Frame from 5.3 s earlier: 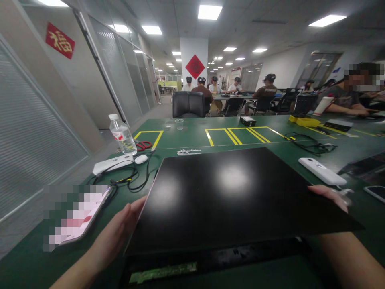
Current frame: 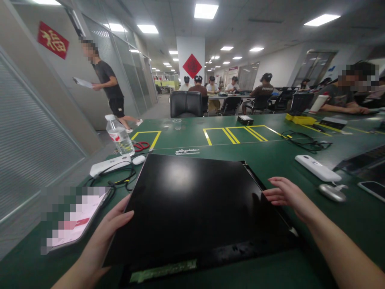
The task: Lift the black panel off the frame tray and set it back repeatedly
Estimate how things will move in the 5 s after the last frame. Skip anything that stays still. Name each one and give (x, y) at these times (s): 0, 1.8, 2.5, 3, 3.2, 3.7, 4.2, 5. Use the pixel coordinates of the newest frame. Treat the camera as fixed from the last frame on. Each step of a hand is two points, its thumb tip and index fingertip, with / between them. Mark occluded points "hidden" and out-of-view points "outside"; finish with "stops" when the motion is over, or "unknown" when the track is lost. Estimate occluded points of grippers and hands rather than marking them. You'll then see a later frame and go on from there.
black glossy panel: (196, 201) (204, 200) stops
left hand: (134, 208)/(136, 187) (152, 206)/(150, 189) (150, 212)/(149, 189) (153, 211)/(151, 189) (153, 212)/(151, 191) (154, 212)/(150, 191) (154, 213)/(151, 190) (151, 212)/(151, 192)

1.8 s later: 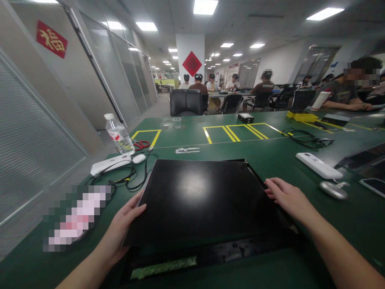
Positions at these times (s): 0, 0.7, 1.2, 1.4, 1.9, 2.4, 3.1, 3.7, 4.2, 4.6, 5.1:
left hand: (151, 204)/(149, 188) (149, 210)/(148, 187) (151, 209)/(150, 188) (152, 210)/(150, 189) (153, 210)/(149, 189) (153, 211)/(150, 189) (150, 210)/(150, 190) (154, 212)/(154, 200) (152, 221)/(153, 198) (143, 260)/(161, 245) (141, 258)/(156, 257)

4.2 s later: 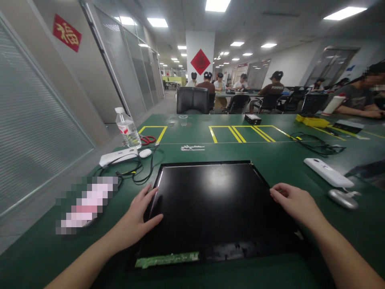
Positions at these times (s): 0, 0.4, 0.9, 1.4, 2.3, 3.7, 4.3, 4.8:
left hand: (159, 213)/(160, 192) (150, 250)/(168, 237) (149, 248)/(163, 248) (147, 247)/(158, 254) (153, 218)/(154, 218) unknown

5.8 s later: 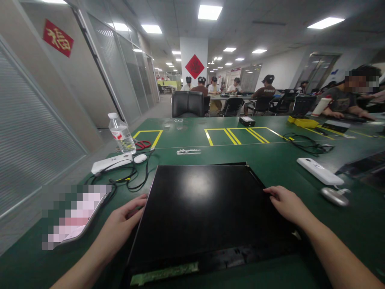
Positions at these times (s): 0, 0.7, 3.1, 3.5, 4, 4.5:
black glossy panel: (205, 203) (204, 200) hidden hidden (293, 167) (242, 178)
left hand: (153, 209)/(150, 203) (152, 218)/(149, 194) (146, 217)/(157, 207) (146, 217)/(158, 208) (147, 210)/(156, 203) (129, 194)/(147, 186)
right hand: (272, 197)/(263, 193) (265, 190)/(262, 190) unknown

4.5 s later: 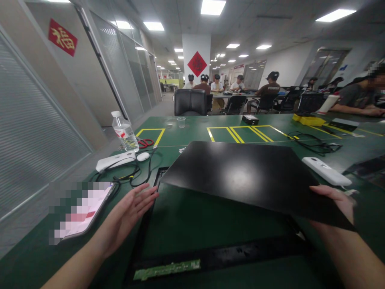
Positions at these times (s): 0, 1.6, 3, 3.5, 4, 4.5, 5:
black glossy panel: (247, 177) hidden (208, 200) stops
right hand: (308, 188)/(308, 184) (274, 190)/(270, 184) (275, 191)/(272, 188) (273, 192)/(271, 191) stops

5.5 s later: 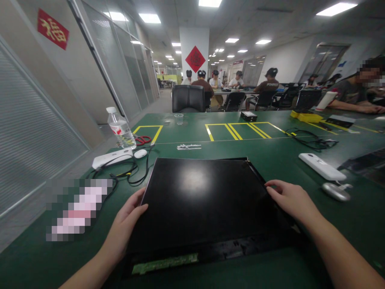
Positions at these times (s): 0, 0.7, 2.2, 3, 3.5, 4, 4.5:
black glossy panel: (204, 195) (206, 200) stops
left hand: (148, 200)/(151, 187) (152, 204)/(153, 201) (154, 212)/(156, 204) (139, 256)/(162, 248) (136, 256)/(153, 254) (134, 257)/(152, 255) (147, 233)/(152, 232)

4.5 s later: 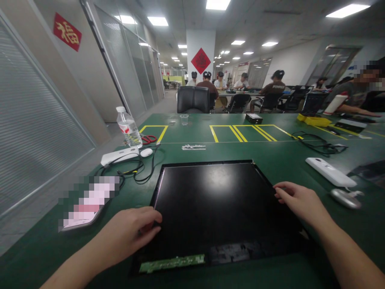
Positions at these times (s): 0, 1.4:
left hand: (156, 229)/(160, 229) (156, 197)/(140, 207)

